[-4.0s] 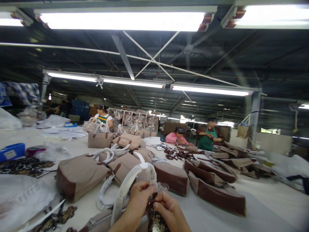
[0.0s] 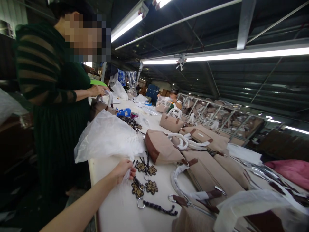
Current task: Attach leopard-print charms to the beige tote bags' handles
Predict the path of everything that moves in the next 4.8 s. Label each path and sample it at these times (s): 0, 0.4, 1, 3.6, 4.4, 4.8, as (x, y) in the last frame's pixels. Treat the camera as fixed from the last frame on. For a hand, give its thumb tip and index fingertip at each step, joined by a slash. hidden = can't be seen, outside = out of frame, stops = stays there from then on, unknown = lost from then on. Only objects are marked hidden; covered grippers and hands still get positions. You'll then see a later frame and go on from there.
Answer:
beige tote bag with white-wrapped handles: (217, 224) (217, 224) (217, 224) outside outside outside
bundle of clear plastic loop fasteners: (127, 173) (123, 176) (126, 175) (141, 173) stops
left hand: (136, 162)/(136, 166) (135, 165)/(133, 170) (132, 179)/(131, 179) outside outside outside

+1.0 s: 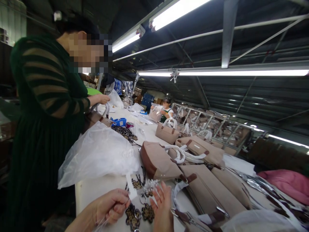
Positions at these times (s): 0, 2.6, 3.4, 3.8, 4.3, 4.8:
beige tote bag with white-wrapped handles: (251, 226) outside outside outside outside outside
bundle of clear plastic loop fasteners: (121, 204) (136, 197) stops
left hand: (127, 206)/(126, 205) outside outside outside outside outside

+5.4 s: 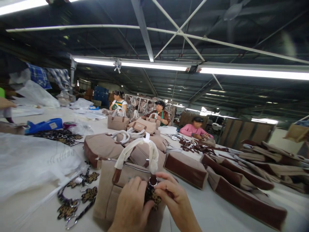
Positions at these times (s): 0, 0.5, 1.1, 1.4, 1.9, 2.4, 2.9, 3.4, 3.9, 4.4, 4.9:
beige tote bag with white-wrapped handles: (129, 196) (131, 197) (131, 197) (131, 197) (131, 197) (131, 197) (131, 197) (131, 194) (129, 208) stops
leopard-print flower charm with cord: (154, 197) (158, 203) (159, 201) (159, 201) (159, 200) (156, 196) (159, 193) (157, 197) (160, 198) (166, 200) (161, 205)
left hand: (147, 197)/(149, 192) (150, 203)/(156, 210) (150, 193)/(155, 187) (146, 196)/(151, 184) (151, 190)/(155, 186) (147, 182)/(152, 188) (143, 175)/(146, 182) (140, 171)/(143, 176) (149, 172)/(152, 177) (147, 166)/(144, 170) (148, 180)/(153, 183)
right hand: (157, 189)/(155, 193) (156, 185)/(157, 191) (159, 186)/(160, 193) (161, 192)/(160, 198) (159, 189)/(158, 192) (160, 187)/(157, 189) (163, 174)/(162, 179) (158, 177)/(153, 172) (156, 176)/(157, 173) (157, 176)/(159, 175) (153, 178)/(157, 177)

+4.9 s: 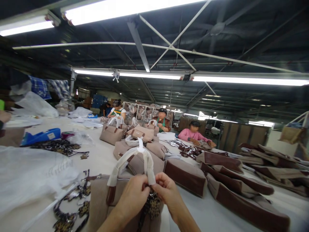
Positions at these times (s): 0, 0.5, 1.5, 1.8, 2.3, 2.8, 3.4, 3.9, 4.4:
leopard-print flower charm with cord: (153, 206) (152, 206) (152, 209) (152, 208) (156, 222) stops
thin clear plastic loop fastener: (149, 186) (147, 185) (147, 183) (147, 183) (148, 182) (152, 183) (153, 188) (155, 196) (156, 195)
left hand: (146, 188)/(151, 191) (142, 186)/(144, 188) (143, 183)/(146, 183) (142, 184)/(146, 184) (143, 183)/(149, 187) (148, 182)/(152, 187) (148, 187)/(151, 191) (150, 190)/(152, 198) (149, 201)/(154, 203)
right hand: (151, 185)/(155, 184) (152, 185)/(159, 186) (151, 184)/(156, 185) (152, 188)/(153, 185) (153, 189)/(150, 183) (157, 190)/(152, 182) (158, 197)/(155, 192) (160, 202)/(154, 195) (163, 205)/(158, 193)

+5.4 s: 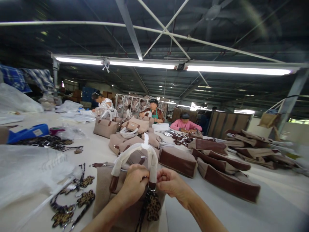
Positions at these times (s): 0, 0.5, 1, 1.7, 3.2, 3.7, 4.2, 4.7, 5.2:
beige tote bag with white-wrapped handles: (128, 198) (128, 198) (130, 195) (130, 193) (129, 190) stops
leopard-print flower charm with cord: (152, 207) (152, 207) (152, 207) (152, 207) (153, 196) (148, 192) stops
thin clear plastic loop fastener: (153, 180) (154, 182) (153, 180) (151, 176) (153, 176) (160, 172) (158, 176) (156, 171) (152, 179)
left hand: (148, 179)/(150, 185) (149, 183)/(151, 185) (146, 184)/(151, 183) (145, 171)/(143, 175) (149, 175)/(150, 183) (156, 178)/(163, 178) (153, 182)/(156, 184) (148, 178)/(153, 173) (145, 176)/(146, 185)
right hand: (159, 187)/(156, 180) (157, 182)/(155, 180) (160, 184)/(156, 185) (158, 184)/(153, 184) (155, 183)/(153, 175) (161, 172)/(162, 170) (159, 172)/(162, 173) (160, 169)/(163, 172) (158, 170)/(159, 173)

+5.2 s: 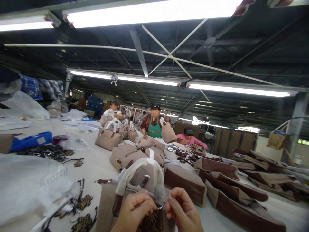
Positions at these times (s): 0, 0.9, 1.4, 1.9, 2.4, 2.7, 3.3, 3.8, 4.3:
thin clear plastic loop fastener: (162, 206) (153, 205) (146, 204) (152, 203) (152, 205) (152, 204) (152, 206) (152, 207) (152, 208)
left hand: (154, 202)/(155, 214) (150, 203)/(151, 215) (135, 183)/(137, 182) (148, 201)/(152, 206) (148, 201)/(148, 217) (149, 202)/(148, 218) (150, 203)/(148, 219) (149, 203)/(147, 221) (148, 206)/(145, 223)

